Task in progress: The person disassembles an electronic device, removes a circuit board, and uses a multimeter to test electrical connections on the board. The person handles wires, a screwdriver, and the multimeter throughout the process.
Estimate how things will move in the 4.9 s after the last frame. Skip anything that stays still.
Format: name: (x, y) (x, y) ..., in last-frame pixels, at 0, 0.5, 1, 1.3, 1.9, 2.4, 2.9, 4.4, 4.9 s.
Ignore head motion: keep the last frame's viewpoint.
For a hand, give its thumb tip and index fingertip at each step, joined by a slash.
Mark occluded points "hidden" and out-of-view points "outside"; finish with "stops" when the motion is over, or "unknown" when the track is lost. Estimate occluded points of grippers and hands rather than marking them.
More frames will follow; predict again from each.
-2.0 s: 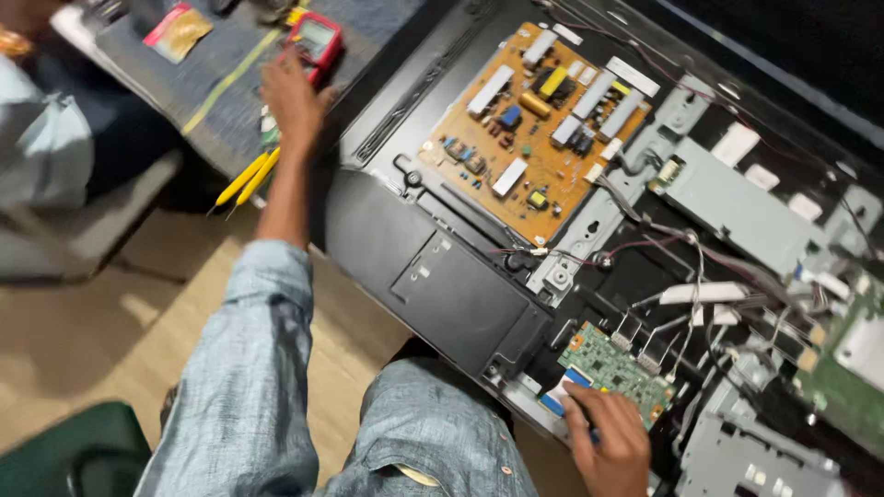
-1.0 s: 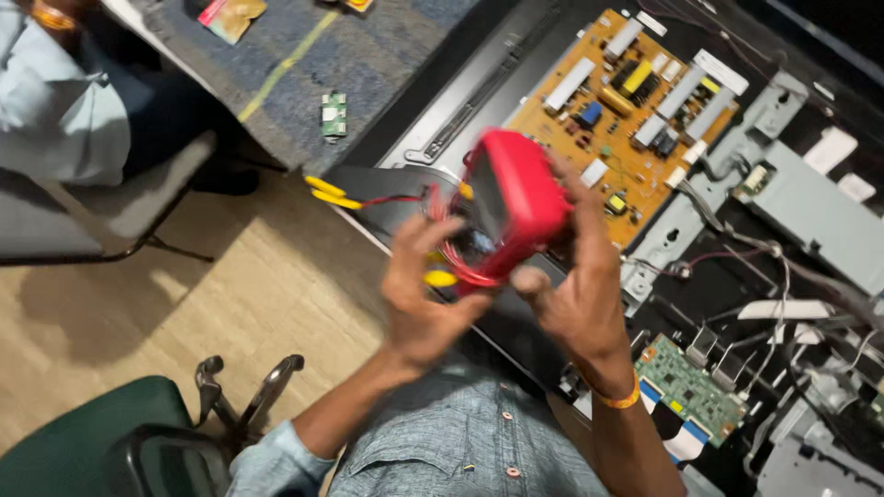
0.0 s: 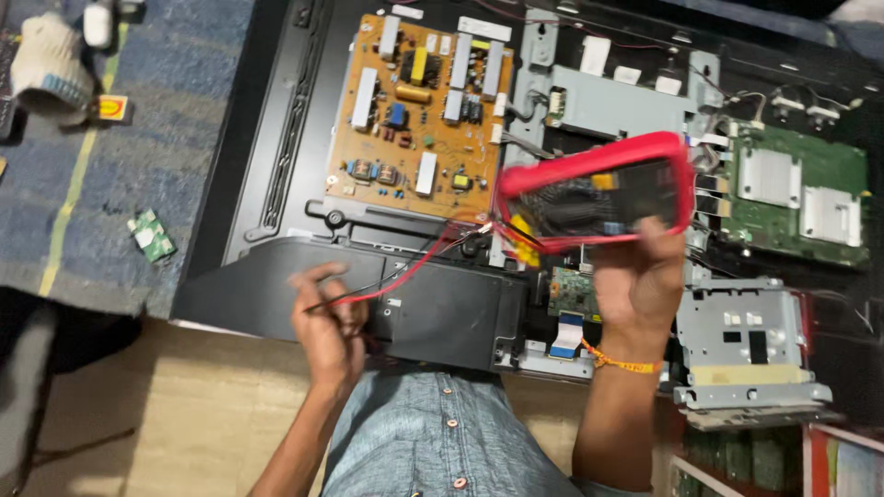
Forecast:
red digital multimeter: (594, 196) (631, 221) (585, 262) (576, 286) (576, 300) (600, 319) (617, 236) (592, 200) (593, 205)
left hand: (296, 279)/(340, 270) (158, 384)/(231, 327) (473, 292)/(483, 284) (536, 331)/(538, 298) (539, 336)/(549, 302) (529, 322)/(536, 302) (494, 291)/(491, 291) (499, 311)/(502, 318) (525, 296)/(527, 330)
right hand: (645, 226)/(644, 177) (657, 219)/(618, 201) (598, 243)/(563, 204) (580, 255)/(548, 225) (579, 271)/(555, 237) (614, 287)/(582, 253) (680, 234)/(654, 204) (585, 236)/(574, 220) (555, 375)/(573, 339)

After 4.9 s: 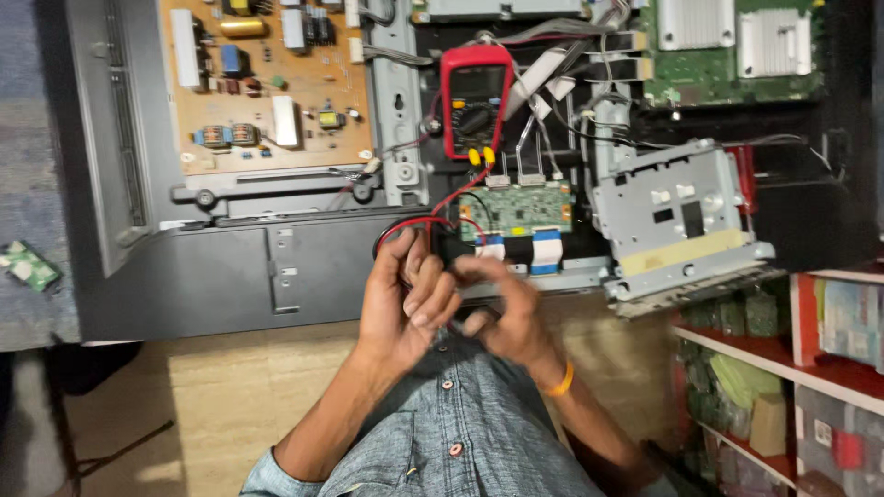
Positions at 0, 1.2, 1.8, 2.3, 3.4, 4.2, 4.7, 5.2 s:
yellow test probe with black lead: hidden (556, 384) (412, 238) (429, 239) stops
yellow test probe with red lead: hidden (594, 432) (569, 319) (563, 300) (567, 256) stops
left hand: (406, 234)/(410, 272) (524, 363)/(550, 321) (441, 227)/(433, 216) (455, 227)/(449, 220) stops
right hand: (463, 305)/(479, 264) (543, 443)/(536, 359) (550, 299)/(552, 276) (544, 269)/(557, 258) (543, 230)/(552, 227) stops

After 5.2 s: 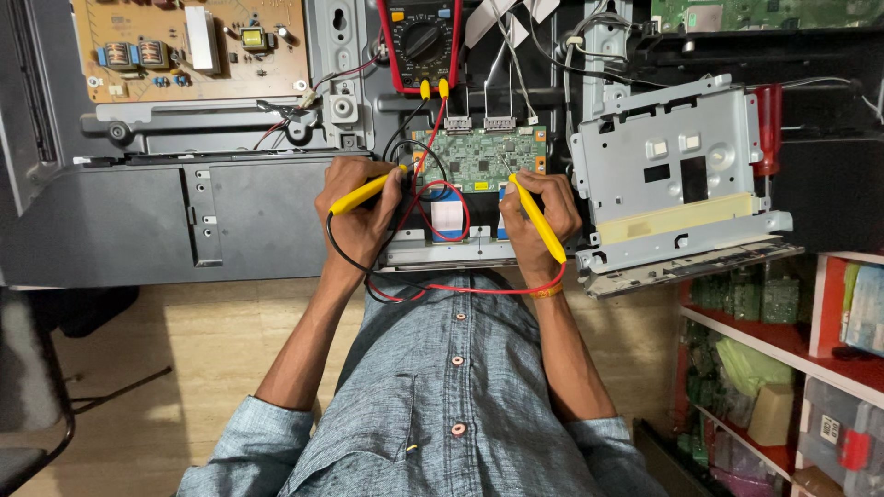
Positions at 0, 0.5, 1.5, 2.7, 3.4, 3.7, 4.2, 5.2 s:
yellow test probe with red lead: (537, 218) (538, 218) (544, 219) (540, 226) (540, 239) (535, 241) (534, 236) (534, 234)

